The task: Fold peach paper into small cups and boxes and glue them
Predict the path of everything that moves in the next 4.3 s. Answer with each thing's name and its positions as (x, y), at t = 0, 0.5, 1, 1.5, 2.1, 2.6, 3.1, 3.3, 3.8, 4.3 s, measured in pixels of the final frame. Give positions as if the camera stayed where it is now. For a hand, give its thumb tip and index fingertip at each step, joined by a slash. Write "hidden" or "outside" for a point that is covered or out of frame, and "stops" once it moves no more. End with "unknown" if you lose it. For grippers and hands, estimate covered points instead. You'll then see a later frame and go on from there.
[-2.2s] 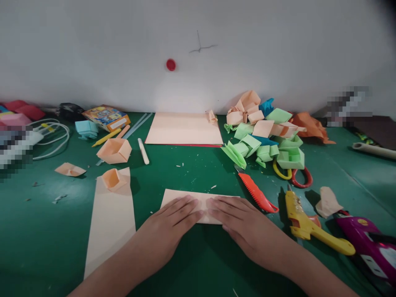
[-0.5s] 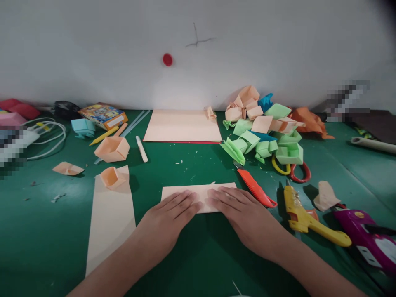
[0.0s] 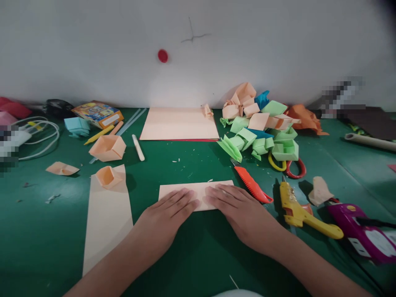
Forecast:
right hand: (229, 211)/(206, 199) (230, 211)/(204, 198) (230, 212)/(204, 199) (229, 211)/(207, 202) (228, 211)/(208, 202) (228, 212)/(206, 201) (222, 219)/(204, 201) stops

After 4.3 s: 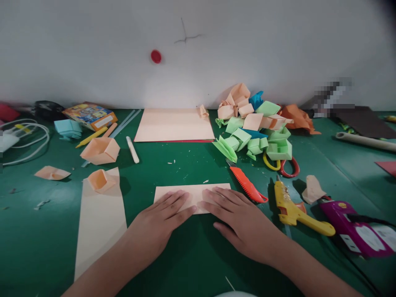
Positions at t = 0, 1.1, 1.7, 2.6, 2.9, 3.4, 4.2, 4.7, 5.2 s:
left hand: (163, 218)/(194, 208) (171, 220)/(194, 210) (178, 246)/(187, 211) (160, 246)/(170, 213) (156, 238)/(171, 211) (144, 245)/(163, 217) (166, 211)/(176, 195) (166, 203)/(173, 202) (176, 209)/(197, 204)
right hand: (218, 222)/(200, 204) (206, 229)/(190, 204) (202, 231)/(195, 204) (204, 253)/(196, 211) (235, 240)/(226, 206) (235, 240)/(224, 208) (213, 212)/(200, 195) (220, 200)/(205, 198) (219, 194)/(204, 193)

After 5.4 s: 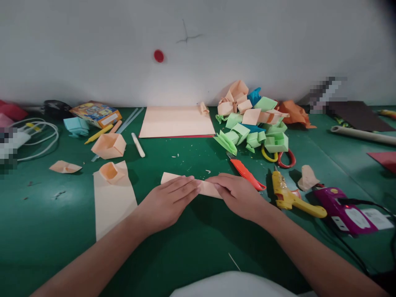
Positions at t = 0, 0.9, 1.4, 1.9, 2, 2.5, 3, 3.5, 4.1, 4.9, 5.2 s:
folded peach paper strip: (202, 187) (200, 191) (201, 191) (200, 190) (200, 190) (200, 190) (201, 190) (198, 190) (203, 219) (189, 219) (198, 217)
left hand: (185, 197)/(201, 192) (188, 206)/(201, 191) (192, 218)/(203, 191) (192, 218)/(204, 199) (192, 218)/(204, 199) (192, 218)/(205, 199) (176, 204)/(193, 193) (157, 192)/(162, 186) (174, 184)/(168, 192) (191, 174)/(188, 175) (191, 175)/(190, 171)
right hand: (219, 186)/(205, 183) (215, 196)/(209, 189) (215, 195)/(209, 187) (211, 206)/(199, 193) (212, 208)/(200, 194) (226, 209)/(215, 204) (247, 213)/(234, 210) (239, 210)/(232, 211) (219, 207)/(219, 207) (194, 176)/(196, 178) (193, 175)/(202, 180)

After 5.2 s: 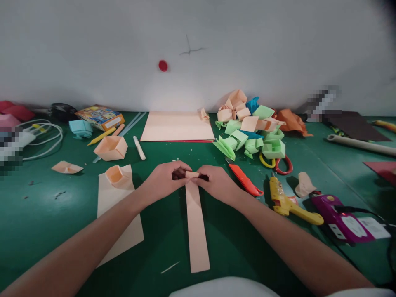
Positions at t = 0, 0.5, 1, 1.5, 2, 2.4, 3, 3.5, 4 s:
folded peach paper strip: (196, 220) (179, 223) (180, 224) (180, 224) (172, 189) (200, 167) (196, 181) (197, 184) (202, 191)
long flat peach paper sheet: (118, 200) (118, 200) (105, 211) (100, 216) (100, 211) (98, 221) stops
small peach paper cup: (117, 176) (117, 176) (103, 183) (100, 187) (99, 187) (97, 190) stops
left hand: (190, 178)/(190, 174) (182, 181)/(187, 185) (183, 194)/(188, 193) (185, 186)/(187, 184) (190, 164)/(189, 166) (197, 184)/(199, 190) (194, 204)/(194, 205) (196, 206)/(194, 203) (198, 203)/(203, 203)
right hand: (193, 179)/(201, 184) (197, 183)/(192, 186) (199, 190)/(194, 189) (195, 189)/(193, 187) (199, 168)/(196, 168) (214, 184)/(207, 191) (204, 200)/(200, 197) (203, 205)/(202, 201) (211, 199)/(207, 201)

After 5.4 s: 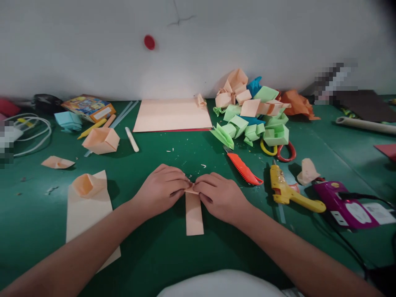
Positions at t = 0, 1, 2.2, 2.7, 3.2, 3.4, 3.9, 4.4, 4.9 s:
folded peach paper strip: (194, 210) (196, 211) (195, 211) (183, 175) (184, 175) (186, 181) (191, 181) stops
left hand: (186, 186)/(191, 188) (189, 196)/(190, 188) (185, 196)/(187, 192) (171, 179)/(171, 187) (171, 183)/(177, 188) (178, 187)/(182, 193) (185, 189)/(189, 187) (190, 190)/(195, 186) (189, 193)/(192, 186)
right hand: (202, 189)/(195, 192) (202, 196)/(195, 189) (202, 208)/(191, 201) unknown

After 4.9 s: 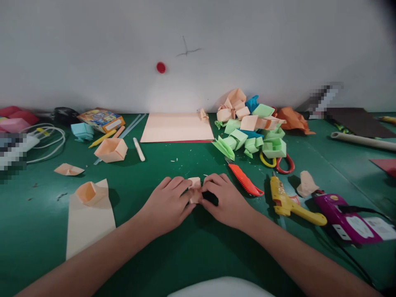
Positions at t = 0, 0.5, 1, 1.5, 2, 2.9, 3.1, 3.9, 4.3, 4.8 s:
folded peach paper strip: (196, 191) (196, 194) (199, 201) (196, 202) (200, 208) (197, 209) (196, 207) (203, 203) (203, 204) (204, 207)
left hand: (193, 202)/(196, 195) (193, 198)/(196, 195) (196, 199)/(197, 198) (187, 196)/(193, 198) (196, 206)/(195, 207) (189, 208)/(194, 213) (187, 208)/(197, 201) (192, 201)/(201, 203) (191, 202)/(202, 204) (197, 208)/(205, 210)
right hand: (204, 201)/(201, 196) (202, 197)/(196, 197) (203, 197)/(204, 202) (204, 194)/(202, 198) (211, 207)/(207, 206) (206, 209)/(203, 205) (205, 211)/(201, 204) (209, 200)/(210, 203) (209, 201)/(208, 198) (211, 201)/(204, 206)

